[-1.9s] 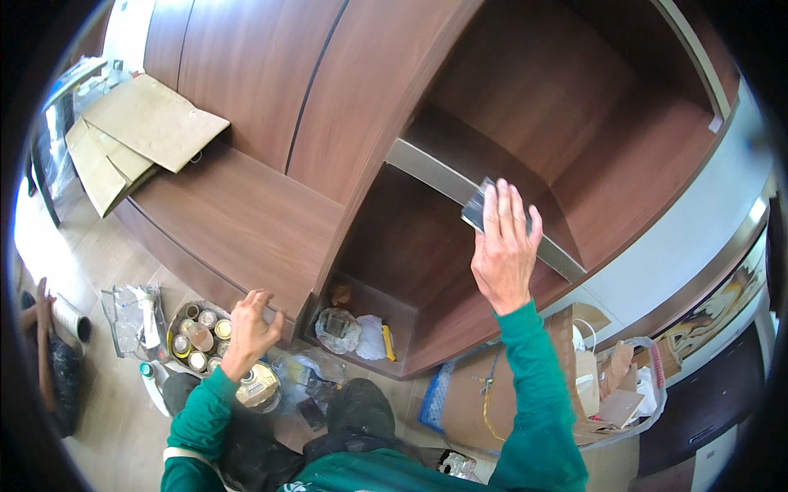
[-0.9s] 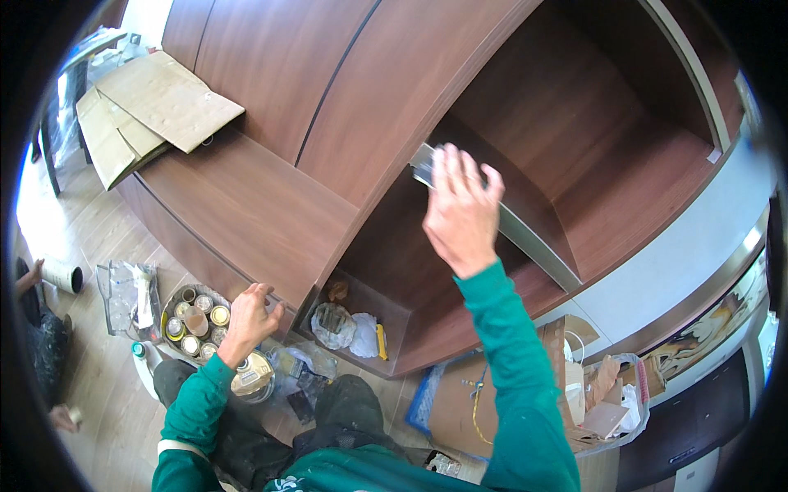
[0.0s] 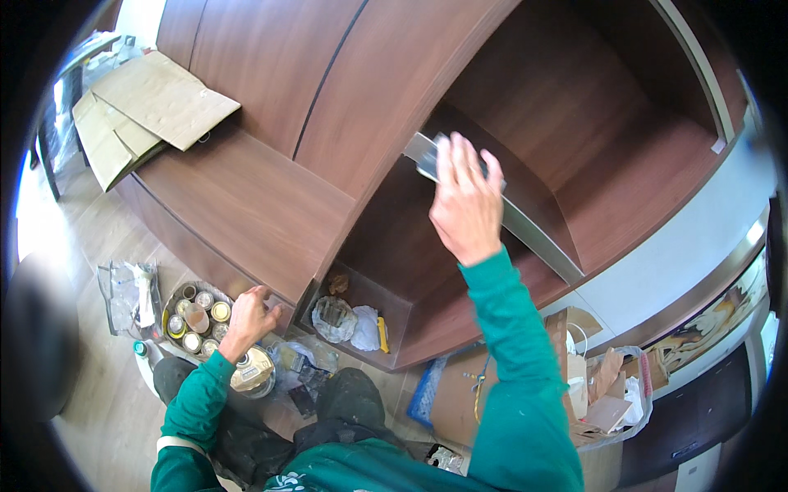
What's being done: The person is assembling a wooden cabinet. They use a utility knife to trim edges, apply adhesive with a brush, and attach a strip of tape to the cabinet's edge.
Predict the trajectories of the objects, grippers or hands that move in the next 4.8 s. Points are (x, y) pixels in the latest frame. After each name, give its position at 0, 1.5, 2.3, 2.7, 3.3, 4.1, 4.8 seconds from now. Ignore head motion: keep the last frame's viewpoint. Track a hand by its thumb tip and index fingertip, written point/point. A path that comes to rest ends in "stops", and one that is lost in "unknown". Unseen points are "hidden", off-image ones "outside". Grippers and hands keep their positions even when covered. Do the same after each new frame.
black folded sandpaper: (437, 161) (173, 319) (145, 312) (243, 308) (324, 335) (395, 303) hidden
roll of masking tape: (182, 445) hidden hidden outside (233, 457) (171, 408) outside
left hand: (279, 308)/(267, 294) (168, 313)/(168, 294) (154, 310)/(146, 285) (250, 315)/(256, 295) (328, 347)/(329, 321) (321, 346)/(320, 324) (302, 408)/(294, 388)
right hand: (445, 183)/(449, 143) (403, 220)/(404, 215) (466, 38)/(420, 63) (358, 363)/(353, 351) (415, 415)/(414, 410) (447, 482)/(456, 475) (422, 464)/(440, 442)

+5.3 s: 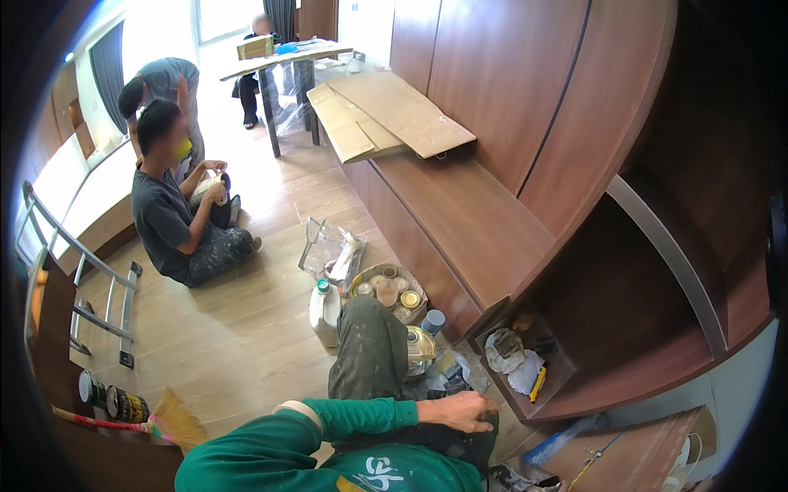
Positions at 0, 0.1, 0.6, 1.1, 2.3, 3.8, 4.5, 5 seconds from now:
cut-open metal can with wooden stirrer: (517, 481) (537, 472) (528, 389) (547, 321) (518, 324) (514, 342) stops
thin long-handled paintbrush: hidden hidden hidden hidden (475, 323) (520, 346) (528, 354) (535, 354)
roll of masking tape: (302, 413) (309, 416) (312, 418) (347, 398) (336, 394) stops
left hand: (487, 430)/(497, 409) (495, 441)/(516, 410) (510, 420)/(538, 352) (514, 356)/(515, 287) (485, 348)/(468, 281) (483, 371)/(489, 309) (489, 378)/(496, 310) (490, 372)/(495, 306)
right hand: outside/(564, 482) outside/(579, 461) (533, 424)/(565, 358) (559, 360)/(581, 335) (612, 306)/(607, 305) (516, 342)/(515, 337) (519, 348)/(518, 348) (524, 342)/(521, 337)

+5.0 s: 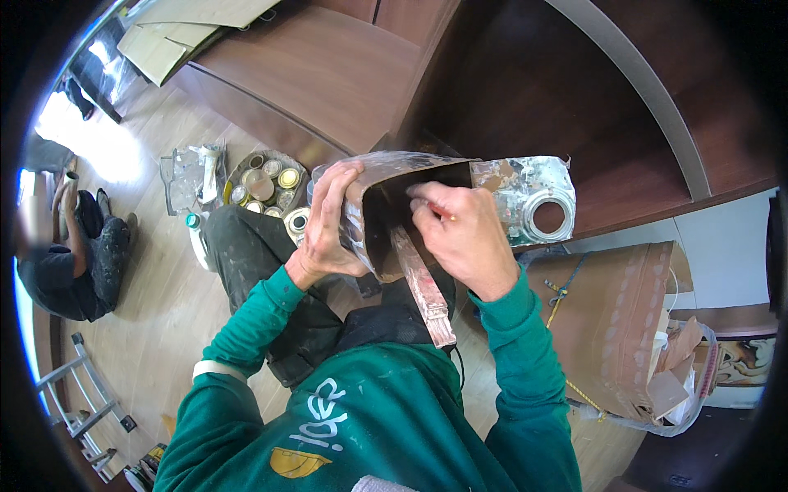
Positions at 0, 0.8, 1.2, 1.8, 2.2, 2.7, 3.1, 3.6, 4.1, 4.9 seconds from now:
cut-open metal can with wooden stirrer: (404, 209) (403, 212) (387, 189) (368, 162) (357, 156) (407, 174) (406, 175) (405, 174) (395, 176) (455, 255)
thin long-handled paintbrush: (437, 213) (459, 215) (511, 242) (531, 278) (508, 281) (536, 336) (553, 342) (541, 319) (546, 316) (502, 285)
roll of masking tape: (220, 373) (221, 383) (210, 379) (208, 381) (210, 381) (218, 375) (217, 379) (217, 375) (212, 375) (262, 334)
left hand: (389, 247)/(353, 165) (379, 242)/(349, 171) (360, 228)/(308, 152) (341, 208)/(283, 140) (337, 205)/(285, 136) (383, 228)/(338, 140) (385, 233)/(341, 145) (386, 225)/(341, 141) (376, 226)/(339, 150) (425, 283)/(418, 208)
right hand: (415, 202)/(409, 194) (446, 213)/(439, 203) (573, 284)/(561, 255) (583, 331)/(576, 304) (533, 323)/(529, 306) (544, 379)/(543, 367) (569, 393)/(568, 375) (569, 357)/(561, 336) (583, 351)/(573, 333) (543, 285)/(546, 273)

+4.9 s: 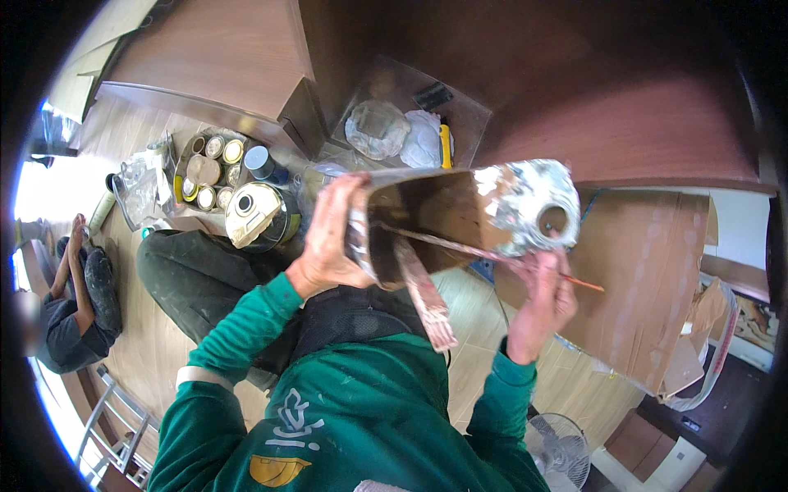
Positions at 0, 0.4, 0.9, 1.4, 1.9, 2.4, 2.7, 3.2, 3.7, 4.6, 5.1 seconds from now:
cut-open metal can with wooden stirrer: (425, 224) (492, 246) (479, 260) (457, 256) (455, 251) (465, 243) (467, 251) stops
thin long-handled paintbrush: (492, 256) (563, 282) (539, 279) (518, 282) (500, 268) (509, 258) (525, 267) (478, 246) (490, 245) (474, 256) (474, 256)
roll of masking tape: (206, 378) (244, 360) (227, 365) (217, 380) (228, 378) (187, 413) (195, 419) (207, 438) (216, 479) (148, 372) (153, 282)
left hand: (391, 263)/(357, 174) (461, 293)/(452, 223) (427, 302)/(449, 270) (410, 308)/(428, 279) (416, 298)/(430, 268) (319, 280)/(324, 253) (296, 267)/(299, 245) (291, 278)/(291, 254) (202, 301)/(148, 281) (262, 144)/(257, 136) (252, 165)/(247, 158)
right hand: (548, 257)/(552, 237) (612, 273)/(605, 262) (567, 248)/(559, 245) (544, 235)/(535, 234) (518, 233)/(510, 234) (531, 225)/(527, 223) (554, 251)/(542, 253) (485, 236)/(484, 239) (507, 247)/(505, 249) (172, 369)/(112, 357) (179, 300)/(133, 280)

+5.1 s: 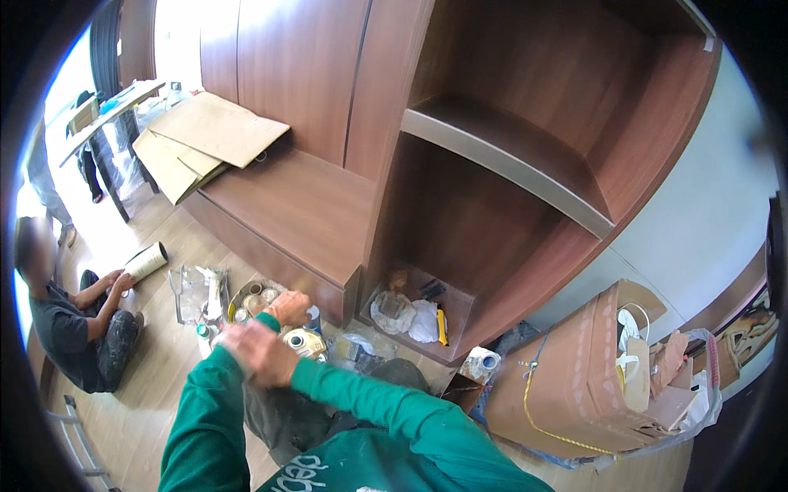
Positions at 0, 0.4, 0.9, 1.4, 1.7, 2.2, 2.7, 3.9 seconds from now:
roll of masking tape: (236, 347) (296, 348) (268, 420) (258, 364) (263, 357) (259, 344) (278, 333) (270, 239)
left hand: (308, 314)/(303, 308) (302, 380)/(311, 369) (271, 419)/(266, 408) (240, 358)/(254, 356) (248, 353)/(264, 353) (248, 334)/(242, 320) (260, 349)/(258, 338) (283, 262)/(274, 248)
right hand: (246, 373)/(228, 334) (300, 374)/(301, 328) unknown

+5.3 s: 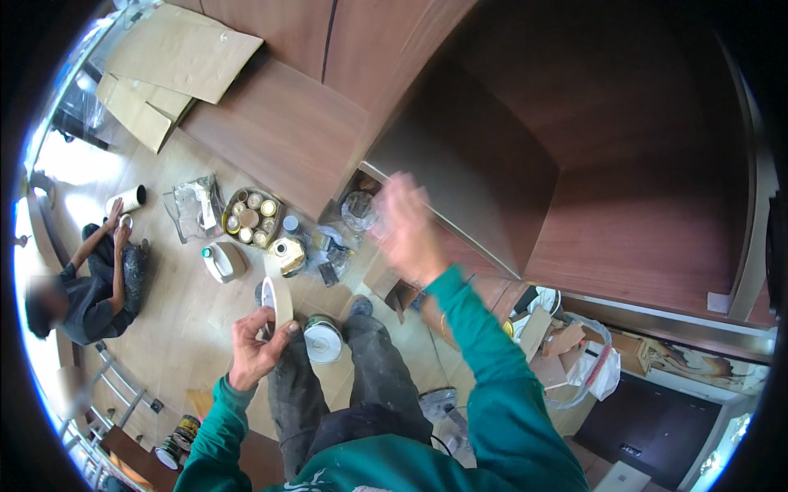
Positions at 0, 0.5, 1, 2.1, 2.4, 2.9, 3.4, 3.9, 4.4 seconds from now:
roll of masking tape: (276, 307) (305, 285) (279, 299) (355, 241) (340, 241) (278, 284) (292, 262) (350, 247) (324, 300)
left hand: (292, 324)/(284, 323) (312, 309)/(302, 311) (290, 323)/(280, 321) (359, 275)/(348, 268) (345, 276)/(336, 267) (285, 320)/(280, 320) (297, 292)/(295, 288) (358, 284)/(345, 272) (308, 323)/(302, 318)
right hand: (381, 233)/(395, 201) (484, 146)/(513, 141) (514, 250)/(524, 239) (424, 223)/(409, 214) (425, 185)/(407, 167) (399, 109)/(393, 98) (358, 211)/(352, 187) (397, 223)/(380, 215) (432, 203)/(425, 207)

